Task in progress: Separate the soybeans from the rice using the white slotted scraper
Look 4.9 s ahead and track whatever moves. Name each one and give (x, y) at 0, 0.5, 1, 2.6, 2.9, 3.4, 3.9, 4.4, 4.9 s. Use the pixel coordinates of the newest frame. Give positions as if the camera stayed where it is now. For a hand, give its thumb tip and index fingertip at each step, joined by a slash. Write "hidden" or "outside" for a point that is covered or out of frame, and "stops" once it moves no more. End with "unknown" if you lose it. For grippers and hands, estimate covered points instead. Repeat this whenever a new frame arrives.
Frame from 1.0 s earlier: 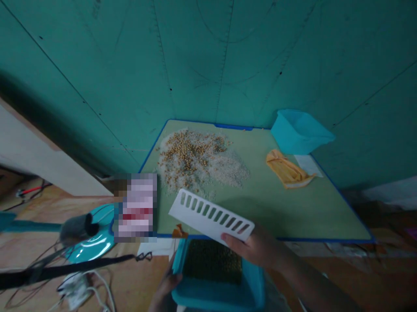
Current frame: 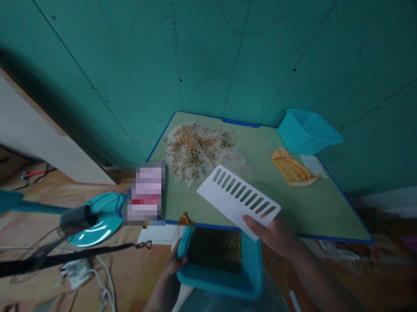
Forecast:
white slotted scraper: (238, 201) (219, 199) (244, 185) (252, 166) (245, 153) (244, 153) (244, 156) (245, 159) (243, 161)
teal tub containing beans: (220, 258) (219, 257) (218, 256) hidden hidden hidden (224, 249) (219, 248) (218, 247)
right hand: (246, 220)/(239, 204) (228, 220)/(221, 205) (248, 201)/(244, 193) (262, 176)/(257, 173) (256, 164)/(250, 160) (255, 162)/(250, 160) (256, 165)/(251, 162) (257, 167)/(251, 164) (255, 171)/(250, 168)

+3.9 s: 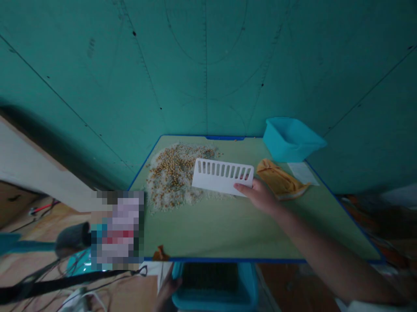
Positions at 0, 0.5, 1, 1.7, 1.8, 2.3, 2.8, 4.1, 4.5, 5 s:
white slotted scraper: (223, 177) (223, 180) (220, 183) (213, 197) (212, 198) (210, 204) (208, 209) (213, 233) (213, 237) (237, 173)
left hand: (177, 273)/(171, 263) (172, 271)/(171, 262) (171, 272)/(167, 263) (181, 276)/(183, 254) (181, 276)/(183, 254) (181, 275)/(184, 252) (179, 274)/(183, 250) (180, 274)/(184, 255) (185, 273)/(188, 263) (181, 275)/(185, 257)
right hand: (234, 186)/(231, 182) (235, 188)/(231, 185) (233, 193)/(230, 189) (226, 205)/(222, 200) (225, 206)/(221, 201) (224, 212)/(221, 209) (224, 217)/(220, 213) (238, 249)/(223, 236) (237, 254)/(226, 244) (252, 181)/(246, 176)

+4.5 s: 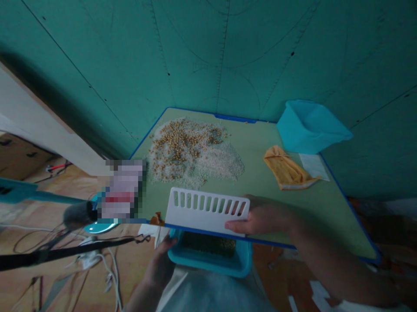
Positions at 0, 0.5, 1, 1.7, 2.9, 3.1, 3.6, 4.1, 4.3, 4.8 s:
white slotted scraper: (208, 211) (241, 154) (238, 165) (231, 179) (228, 194) (229, 166) (206, 196) (231, 165) (220, 170) (172, 187)
teal tub containing beans: (210, 251) (205, 250) (205, 250) (205, 250) (203, 249) (204, 249) (198, 253) (198, 250) (199, 250) (191, 252)
left hand: (177, 238)/(182, 231) (174, 239)/(179, 225) (172, 240)/(177, 225) (175, 239)/(179, 222) (170, 239)/(176, 225) (171, 239)/(177, 223) (165, 244)/(171, 225) (162, 242)/(165, 231) (161, 242)/(161, 232) (156, 247)/(164, 231)
right hand: (230, 230)/(220, 220) (257, 164)/(251, 159) (252, 170)/(247, 165) (246, 183)/(240, 179) (246, 194)/(239, 190) (249, 176)/(242, 173) (220, 210)/(214, 206) (236, 179)/(235, 177) (231, 183)/(223, 177) (180, 200)/(171, 191)

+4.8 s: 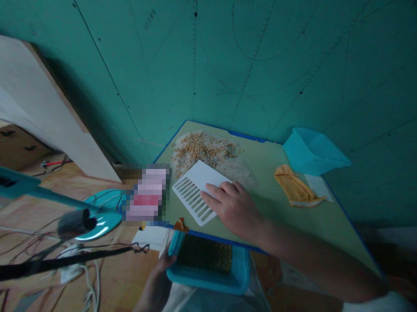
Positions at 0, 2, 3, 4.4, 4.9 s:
white slotted scraper: (203, 192) (229, 191) (242, 215) (254, 208) (268, 188)
teal tub containing beans: (208, 261) (212, 262) hidden (222, 259) (223, 259)
right hand: (212, 205)/(201, 195) (243, 197)/(239, 191) (257, 221)/(252, 219) (266, 217)/(260, 212) (274, 199)/(273, 193)

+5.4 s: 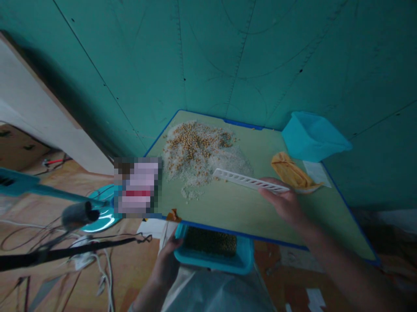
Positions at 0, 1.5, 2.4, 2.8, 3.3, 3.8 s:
white slotted scraper: (250, 182) (254, 199) (251, 187) (231, 165) (226, 178) (221, 182)
right hand: (260, 189)/(256, 186) (265, 207)/(260, 202) (260, 196)/(257, 191) (242, 175)/(239, 169) (239, 185)/(235, 179) (236, 190)/(233, 183)

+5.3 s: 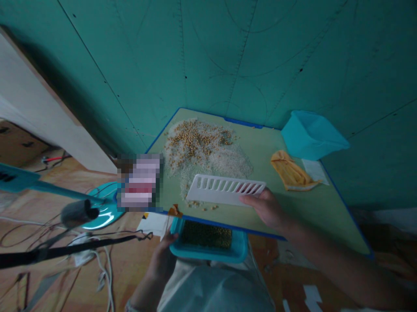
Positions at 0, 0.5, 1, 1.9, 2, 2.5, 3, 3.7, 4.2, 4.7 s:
white slotted scraper: (225, 190) (224, 195) (226, 199) (226, 204) (226, 202) (225, 203) (225, 206) (226, 211) (233, 201) (247, 183)
left hand: (179, 234)/(181, 228) (179, 235)/(181, 229) (179, 235)/(181, 229) (180, 234)/(182, 219) (180, 234)/(182, 219) (181, 233)/(181, 217) (180, 234)/(186, 219) (182, 234)/(186, 221) (181, 234)/(185, 221) (179, 234)/(182, 221)
right hand: (240, 197)/(236, 193) (239, 203)/(235, 199) (240, 206)/(236, 202) (240, 210)/(235, 205) (239, 209)/(234, 204) (239, 209)/(234, 206) (239, 212)/(235, 208) (242, 217)/(236, 214) (247, 211)/(245, 203) (256, 193)/(258, 184)

